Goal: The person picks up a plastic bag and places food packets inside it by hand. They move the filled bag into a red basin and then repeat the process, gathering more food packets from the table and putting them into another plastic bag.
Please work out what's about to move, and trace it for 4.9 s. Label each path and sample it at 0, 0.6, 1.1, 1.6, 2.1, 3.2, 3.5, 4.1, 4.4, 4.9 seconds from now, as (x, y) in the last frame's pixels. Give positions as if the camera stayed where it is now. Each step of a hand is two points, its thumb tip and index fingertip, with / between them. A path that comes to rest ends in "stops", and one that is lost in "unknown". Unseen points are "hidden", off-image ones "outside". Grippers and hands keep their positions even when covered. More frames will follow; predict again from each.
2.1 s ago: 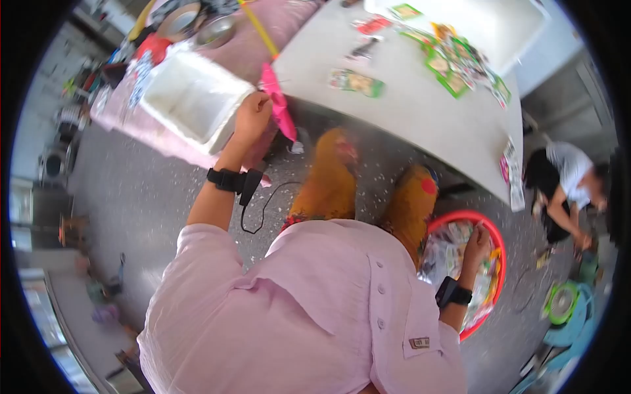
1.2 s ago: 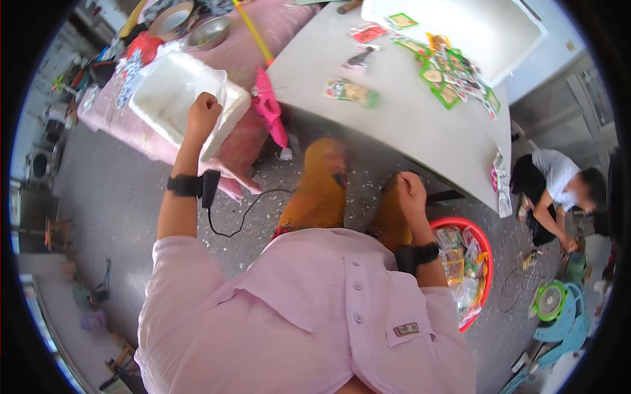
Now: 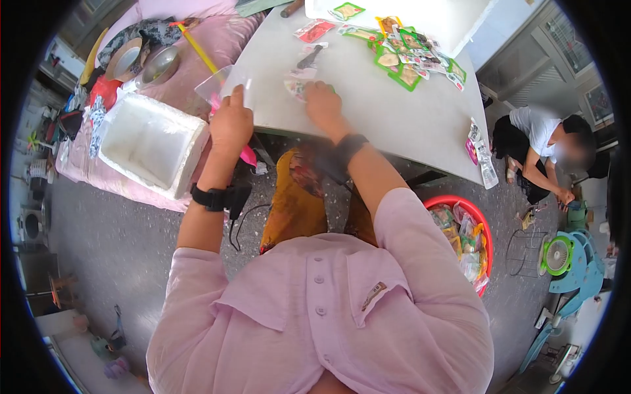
clear plastic bag: (223, 89) (324, 109) (335, 109) (350, 108) (344, 108) (361, 120) (361, 120) (361, 120) (361, 120) (345, 113)
green and white snack packet: (302, 90) (398, 126) (394, 124) (377, 113) (351, 108) (362, 117) (362, 117) (362, 117) (362, 117) (353, 113)
green and white snack packet: hidden hidden hidden hidden hidden (419, 44) (422, 46) (414, 77) (419, 104) (425, 154)
green and white snack packet: hidden hidden hidden hidden hidden hidden hidden (418, 78) (439, 112) (430, 113)
left hand: (242, 109)/(238, 87) (364, 123)/(362, 120) (371, 128)/(369, 127) (378, 127)/(378, 124) (377, 126)/(374, 125) (410, 64)/(417, 54) (410, 59)/(417, 55) (413, 89)/(414, 87) (434, 144)/(439, 140) (386, 150)/(386, 134)
right hand: (307, 99)/(312, 88) (401, 128)/(401, 124) (409, 127)/(408, 124) (386, 132)/(383, 127) (383, 124)/(382, 125) (422, 128)/(427, 122) (424, 127)/(427, 124) (426, 124)/(430, 121) (435, 126)/(423, 124) (440, 162)/(435, 154)

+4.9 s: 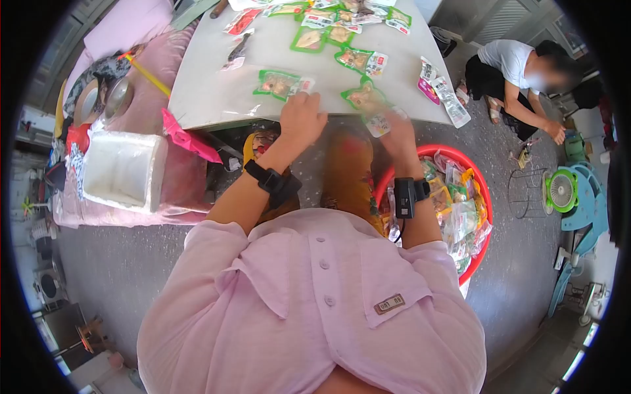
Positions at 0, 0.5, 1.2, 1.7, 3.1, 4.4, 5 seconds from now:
green and white snack packet: (283, 86) (282, 84) (283, 84) (277, 83) (268, 82) (264, 81) (266, 76)
green and white snack packet: (367, 104) (343, 100) (327, 105) (276, 99) (257, 104) (253, 102) (250, 96)
green and white snack packet: (361, 61) (361, 61) (361, 61) (361, 61) (350, 57) (277, 88) (271, 83)
left hand: (321, 112)/(315, 96) (299, 109)/(294, 108) (298, 99)/(297, 101) (308, 101)/(305, 102) (300, 111)/(297, 106) (298, 107)/(294, 105) (290, 103)/(289, 102)
right hand: (385, 109)/(379, 102) (362, 101)/(358, 95) (344, 108)/(340, 102) (307, 97)/(303, 94) (361, 61)/(361, 53) (293, 95)/(285, 90) (286, 81)/(277, 81)

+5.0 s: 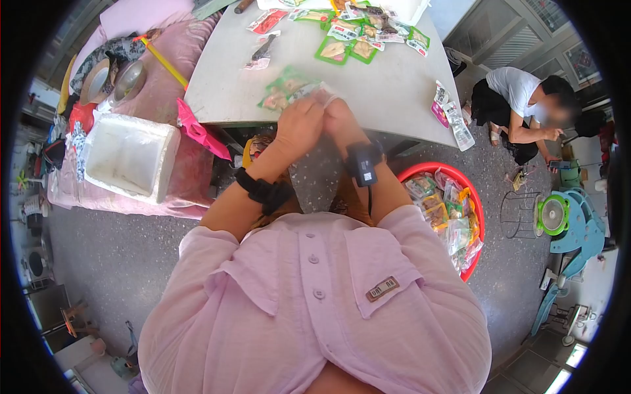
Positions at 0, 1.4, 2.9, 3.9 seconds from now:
clear plastic bag: (293, 94) (327, 69) (345, 88) (455, 216)
green and white snack packet: (293, 82) (327, 69) (343, 98) (454, 214)
green and white snack packet: (279, 100) (319, 77) (340, 105) (450, 215)
green and white snack packet: (304, 93) (336, 64) (348, 89) (465, 222)
left hand: (319, 114)/(318, 113) (309, 51)/(309, 49) (319, 61)/(320, 61) (375, 156)/(380, 155)
right hand: (314, 91)/(305, 89) (362, 79)/(360, 71) (392, 69)/(390, 68) (466, 226)/(468, 219)

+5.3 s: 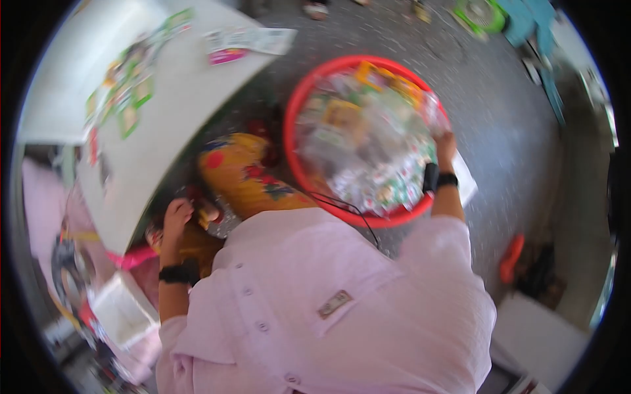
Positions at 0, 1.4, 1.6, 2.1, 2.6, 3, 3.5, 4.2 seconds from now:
clear plastic bag: hidden (127, 306) (121, 312) (126, 246) (130, 236) (100, 226) (113, 202) (112, 196)
green-edged packet of pale food: (128, 118) (128, 118) (128, 118) (128, 118) (128, 118) (128, 118) (128, 118) (120, 129)
left hand: (187, 204)/(189, 203) (127, 312)/(130, 313) (117, 317)/(120, 315) (134, 247)/(137, 247) (144, 238)/(142, 236) (112, 241)/(107, 236) (127, 186)/(128, 187) (133, 179)/(133, 180)
right hand: (443, 134)/(445, 136) (188, 186)/(183, 183) (186, 188)/(182, 184) (138, 244)/(138, 243) (142, 228)/(141, 225) (116, 217)/(113, 215) (128, 123)/(130, 113) (116, 129)/(113, 117)

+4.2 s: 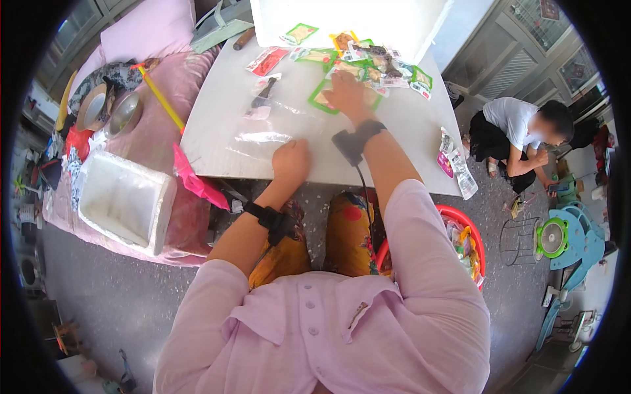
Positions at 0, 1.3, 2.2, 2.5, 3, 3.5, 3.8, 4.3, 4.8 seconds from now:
clear plastic bag: (266, 130) (273, 143) (286, 141) (290, 144) (291, 133) (290, 133) (290, 136) (289, 141) (291, 146)
green-edged packet of pale food: (326, 96) (361, 147) (324, 148) (311, 141) (303, 136) stops
green-edged packet of pale food: (371, 97) (371, 97) (371, 97) (371, 97) (371, 96) (382, 114) (390, 141) (356, 149) (361, 150)
left hand: (305, 149)/(303, 150) (317, 153)/(313, 154) (333, 162)/(329, 161) (337, 160)/(332, 157) (329, 159)/(325, 161) stops
right hand: (326, 92)/(333, 80) (382, 154)/(380, 143) (350, 157)/(348, 159) (339, 151)/(336, 152) (371, 103)/(385, 102) (392, 123)/(398, 114) (404, 156)/(404, 150) (370, 154)/(371, 150) (378, 152)/(379, 148)

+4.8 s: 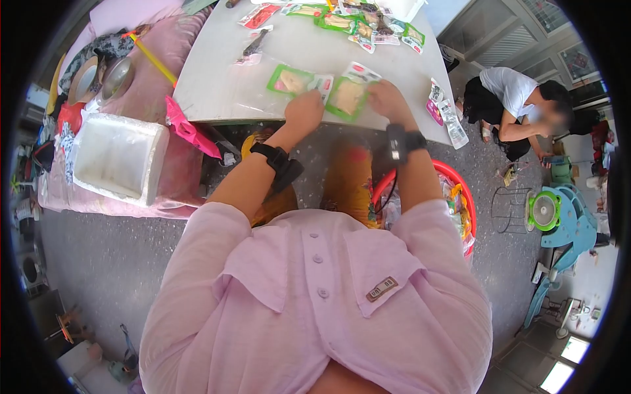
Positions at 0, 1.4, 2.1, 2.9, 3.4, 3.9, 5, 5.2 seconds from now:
clear plastic bag: (281, 87) (294, 91) (285, 93) (279, 86) (276, 88) (283, 90) stops
green-edged packet of pale food: (295, 82) (293, 86) (286, 80) (285, 73) (282, 74) (285, 78) (287, 79) (283, 77)
green-edged packet of pale food: (350, 94) (344, 106) (286, 98) (278, 85) (274, 87) (277, 92) (271, 95) (265, 93)
green-edged packet of pale food: hidden hidden hidden hidden (358, 21) (372, 70) (312, 97) (297, 94)
small green and white snack packet: (338, 22) (338, 22) (338, 22) (332, 16) (324, 21) (330, 26) stops
left hand: (319, 99)/(315, 100) (330, 104)/(327, 104) (329, 103)/(325, 104) (320, 108)/(320, 104) (320, 107)/(319, 105) (321, 107)/(320, 106) (325, 115)/(321, 114) (322, 113)/(318, 112)
right hand: (367, 93)/(368, 90) (363, 117)/(359, 112) (318, 120)/(320, 120) (338, 32)/(343, 20) (337, 31)/(340, 29) (386, 67)/(383, 67) (336, 110)/(335, 102) (328, 119)/(330, 117)

